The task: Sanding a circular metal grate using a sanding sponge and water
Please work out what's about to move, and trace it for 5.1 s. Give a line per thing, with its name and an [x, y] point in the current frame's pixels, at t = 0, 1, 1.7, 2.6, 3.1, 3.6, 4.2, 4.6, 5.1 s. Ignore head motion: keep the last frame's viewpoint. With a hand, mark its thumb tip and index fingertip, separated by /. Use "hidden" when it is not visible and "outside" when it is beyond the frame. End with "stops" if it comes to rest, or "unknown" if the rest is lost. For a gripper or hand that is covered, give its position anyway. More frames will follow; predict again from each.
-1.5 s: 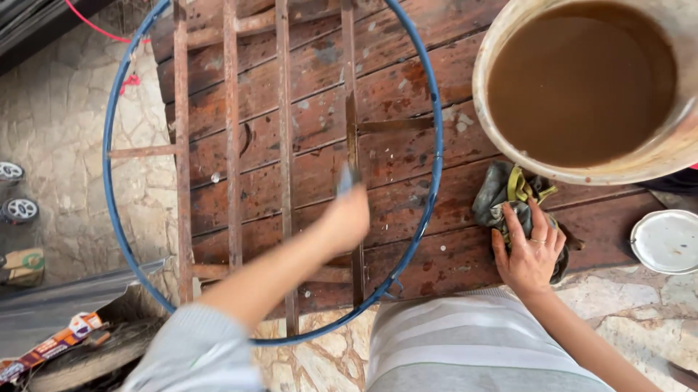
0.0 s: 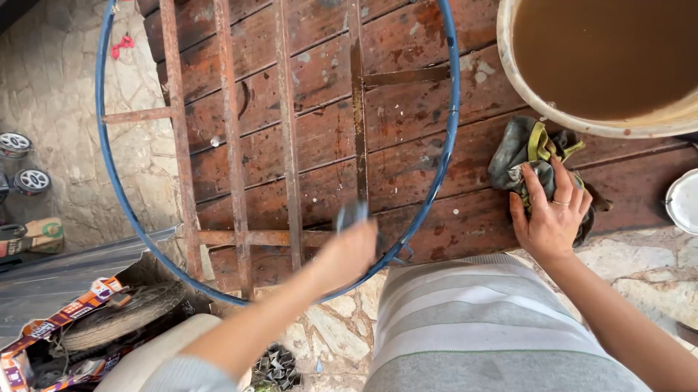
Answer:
dark sanding sponge: [351, 218] [347, 115] [353, 129] [353, 104] [351, 135] [360, 117] [446, 169] outside [610, 56]
gray rag with yellow-green trim: [537, 174] [537, 174] [537, 174] [537, 174] [537, 174] [524, 176] [460, 256] [461, 190] [459, 188]
left hand: [362, 245]/[373, 226] [361, 163]/[357, 159] [358, 169]/[362, 163] [373, 149]/[372, 142] [363, 177]/[362, 173] [336, 102]/[350, 92] [393, 171]/[424, 139] [516, 225]/[490, 186] [479, 217]/[473, 198]
right hand: [515, 188]/[526, 165] [513, 188]/[524, 164] [509, 188]/[520, 161] [511, 188]/[522, 161] [511, 185]/[523, 158] [506, 187]/[512, 160] [486, 218]/[478, 194] outside [620, 46]/[603, 41]

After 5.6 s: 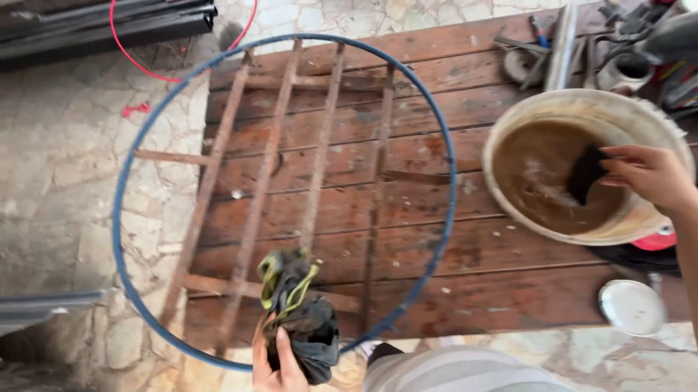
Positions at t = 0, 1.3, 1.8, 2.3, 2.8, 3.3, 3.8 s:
dark sanding sponge: [587, 173] [381, 194] [401, 216] [398, 191] [398, 199] [407, 208] [403, 189]
gray rag with yellow-green trim: [299, 314] [280, 307] [272, 307] [261, 301] stops
left hand: [281, 331]/[272, 315] [289, 328]/[281, 318] [277, 324]/[272, 315] [264, 318]/[261, 305] stops
right hand: [605, 164]/[599, 154] [370, 197]/[391, 190] [399, 219]/[403, 210] [398, 193]/[398, 201] [393, 195]/[395, 195] [402, 200]/[410, 207] [403, 188]/[406, 191]

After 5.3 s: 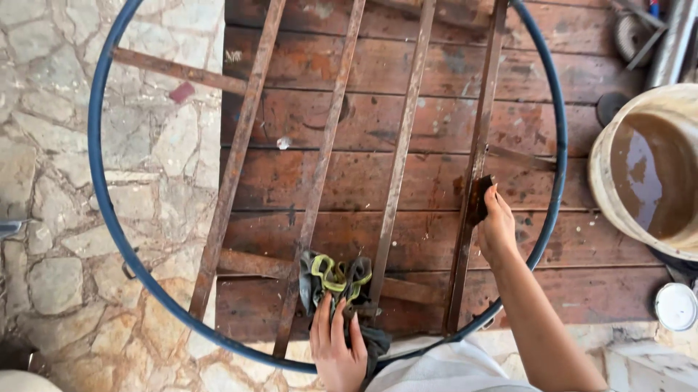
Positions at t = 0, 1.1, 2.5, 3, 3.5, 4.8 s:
dark sanding sponge: [481, 197] [485, 177] hidden [458, 230] [453, 254] hidden
gray rag with yellow-green trim: [340, 296] [336, 279] [336, 296] [324, 285] [314, 277] [334, 302]
right hand: [489, 186]/[488, 184] [479, 174]/[486, 164] [452, 226]/[456, 204] [457, 250]/[457, 233] [455, 263]/[452, 254] [459, 274]/[456, 265]

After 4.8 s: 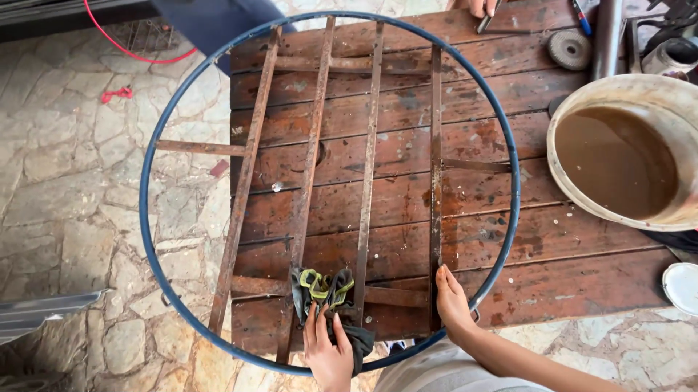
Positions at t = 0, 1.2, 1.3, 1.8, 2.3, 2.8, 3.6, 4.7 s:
right hand: [440, 271]/[444, 267] [444, 269]/[445, 266] [445, 270]/[444, 264] [443, 269]/[442, 262] [444, 279]/[445, 270] [443, 277]/[447, 264] [448, 249]/[449, 232] [534, 225]/[512, 218]

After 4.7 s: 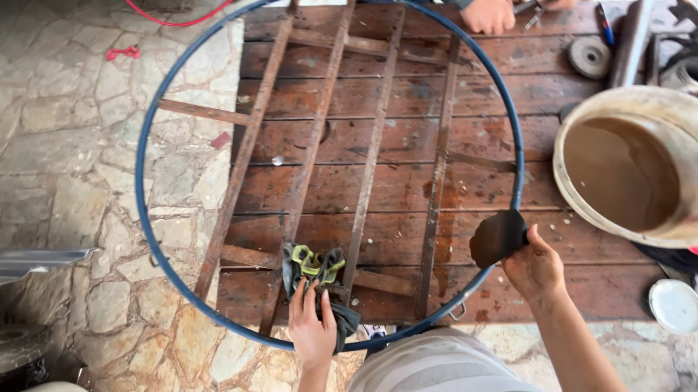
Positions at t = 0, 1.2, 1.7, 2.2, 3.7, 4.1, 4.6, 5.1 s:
dark sanding sponge: [497, 238] [660, 206] [654, 199] [662, 198] [604, 195] [662, 162] [667, 178] [654, 186]
gray rag with yellow-green trim: [316, 283] [452, 238] [432, 191] [428, 255] [416, 263] [414, 261] stops
left hand: [323, 295]/[318, 283] [470, 224]/[424, 190] [428, 170]/[421, 153] [437, 269]/[421, 227] [428, 283]/[417, 245] stops
right hand: [532, 224]/[510, 216] [693, 195]/[692, 190] [673, 203]/[673, 182] [678, 201]/[681, 181] [628, 211]/[605, 208] [697, 172]/[676, 160] outside/[680, 166] [689, 193]/[668, 179]

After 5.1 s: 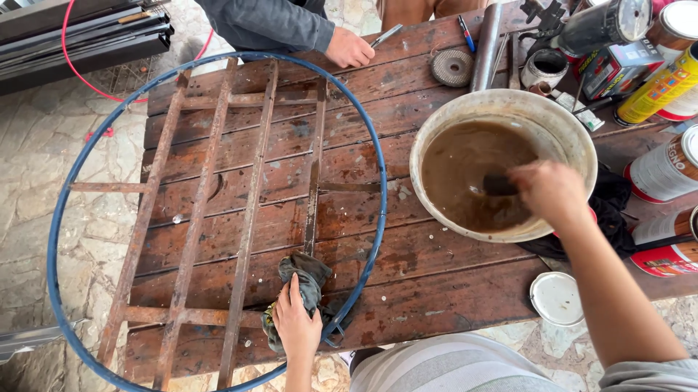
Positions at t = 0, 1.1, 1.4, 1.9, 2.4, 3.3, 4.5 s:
dark sanding sponge: [501, 184] [501, 183] [485, 192] [485, 186] [481, 195] [498, 182] [510, 192]
gray rag with yellow-green trim: [298, 292] [298, 295] [298, 292] [298, 294] [299, 295] [268, 329] [297, 297]
left hand: [316, 309]/[294, 277] [314, 310]/[293, 276] [315, 309]/[294, 276] [315, 310]/[295, 277] [315, 310]/[295, 278] [257, 331]/[232, 324] [284, 298]/[266, 277]
right hand: [528, 185]/[511, 175] [534, 181]/[510, 173] [499, 206]/[487, 205] [506, 197]/[494, 195] [502, 213]/[486, 210] [545, 179]/[527, 168] [547, 207]/[553, 208]

